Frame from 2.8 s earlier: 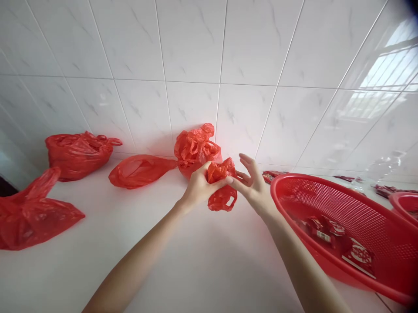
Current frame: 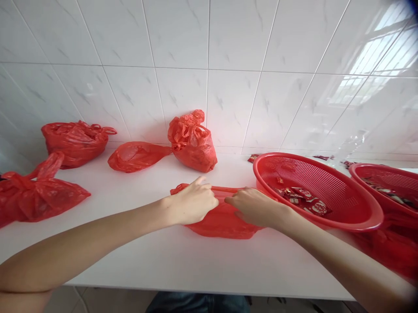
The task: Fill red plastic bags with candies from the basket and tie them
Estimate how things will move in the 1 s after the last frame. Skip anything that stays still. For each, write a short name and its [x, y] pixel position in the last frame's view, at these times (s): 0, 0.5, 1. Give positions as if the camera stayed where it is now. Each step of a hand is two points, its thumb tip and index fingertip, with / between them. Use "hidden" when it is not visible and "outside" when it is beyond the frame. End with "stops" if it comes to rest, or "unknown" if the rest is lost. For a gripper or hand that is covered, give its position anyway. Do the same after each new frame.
red plastic bag: [221, 216] [218, 206] [222, 206]
left hand: [201, 203]/[202, 214] [194, 213]/[184, 211] [199, 202]/[203, 204]
right hand: [241, 209]/[238, 213] [247, 220]/[245, 212] [239, 211]/[237, 207]

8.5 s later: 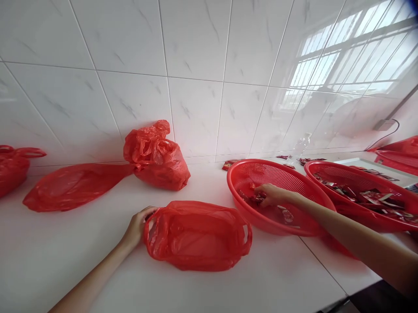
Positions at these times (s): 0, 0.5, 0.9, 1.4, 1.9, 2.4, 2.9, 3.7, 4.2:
red plastic bag: [198, 236] [197, 236] [199, 236] [200, 237] [201, 236] [200, 235] [206, 240] [202, 239] [193, 234]
handful of red wrapped candies: [257, 198] [261, 191] [253, 185] [248, 187] [244, 191] [244, 176] [242, 178] [191, 228] [182, 235]
left hand: [159, 218]/[163, 218] [159, 217]/[162, 218] [159, 217]/[160, 220] [159, 218]/[161, 220] [160, 218]/[164, 217] [158, 209]/[161, 209] [167, 231]/[170, 228] [157, 234]/[165, 208] [156, 230]/[160, 204]
right hand: [263, 206]/[259, 200] [267, 197]/[268, 192] [253, 192]/[247, 178] [248, 189]/[245, 187] [240, 195]/[240, 192] [244, 184]/[243, 182] [245, 183]/[241, 182] [190, 233]/[196, 226] [193, 228]/[180, 226]

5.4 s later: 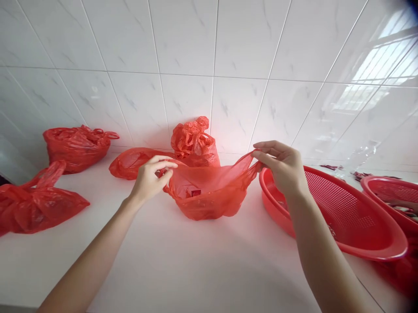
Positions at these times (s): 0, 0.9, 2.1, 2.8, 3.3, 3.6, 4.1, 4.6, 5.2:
red plastic bag: [209, 191] [222, 184] [228, 189] [224, 184] [217, 197] stops
left hand: [172, 170]/[177, 167] [227, 150]/[227, 144] [193, 173]/[198, 134] [200, 147]/[204, 152] [222, 160]/[221, 165] [217, 157]/[214, 153] [220, 167]/[220, 171] [222, 164]/[220, 174] [215, 160]/[215, 161]
right hand: [255, 153]/[255, 149] [235, 158]/[232, 141] [259, 138]/[258, 147] [251, 142]/[249, 151] [219, 164]/[224, 175] [219, 178]/[227, 176] [226, 172]/[217, 167] [224, 171]/[222, 162] [220, 173]/[219, 174]

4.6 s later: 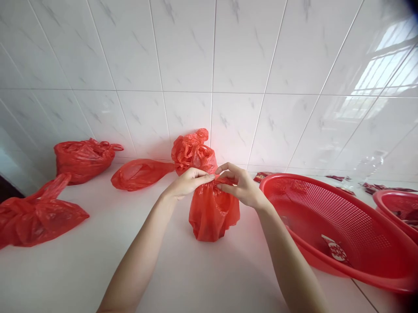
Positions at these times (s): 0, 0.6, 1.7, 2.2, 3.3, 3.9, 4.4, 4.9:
red plastic bag: [213, 209] [212, 209] [214, 212] [222, 228] [62, 192] stops
red plastic bag: [190, 149] [190, 149] [190, 149] [190, 149] [190, 149] [190, 149] [189, 147] [198, 124]
left hand: [218, 177]/[217, 187] [212, 172]/[213, 173] [227, 188]/[223, 158] [226, 205]/[215, 216] [102, 171]/[83, 158] [134, 181]/[124, 167] [187, 155]/[180, 136] [195, 128]/[195, 130]
right hand: [220, 185]/[218, 176] [216, 187]/[215, 188] [222, 173]/[226, 176] [220, 177]/[224, 181] [238, 181]/[234, 177] [227, 197]/[221, 194] [227, 200]/[220, 196] [233, 193]/[226, 190]

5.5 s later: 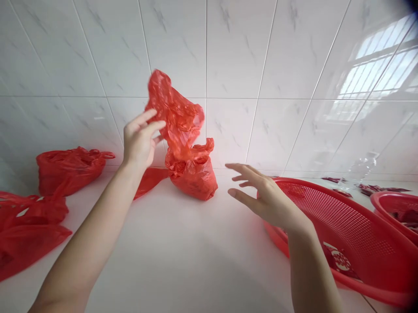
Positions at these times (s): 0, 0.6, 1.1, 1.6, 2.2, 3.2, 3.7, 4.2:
red plastic bag: [175, 115] [205, 193] [220, 190] [220, 207] [205, 222] [203, 228] stops
left hand: [166, 123]/[157, 109] [213, 209]/[201, 168] [188, 202]/[203, 183] [194, 200]/[209, 201] [201, 219]/[202, 222] [176, 218]/[192, 206] [197, 226]/[201, 227] [172, 241]/[183, 237]
right hand: [232, 191]/[226, 168] [225, 201]/[215, 171] [260, 166]/[265, 179] [247, 176]/[248, 177] [220, 218]/[212, 229] [233, 241]/[228, 226] [227, 227]/[221, 223] [232, 235]/[221, 220]

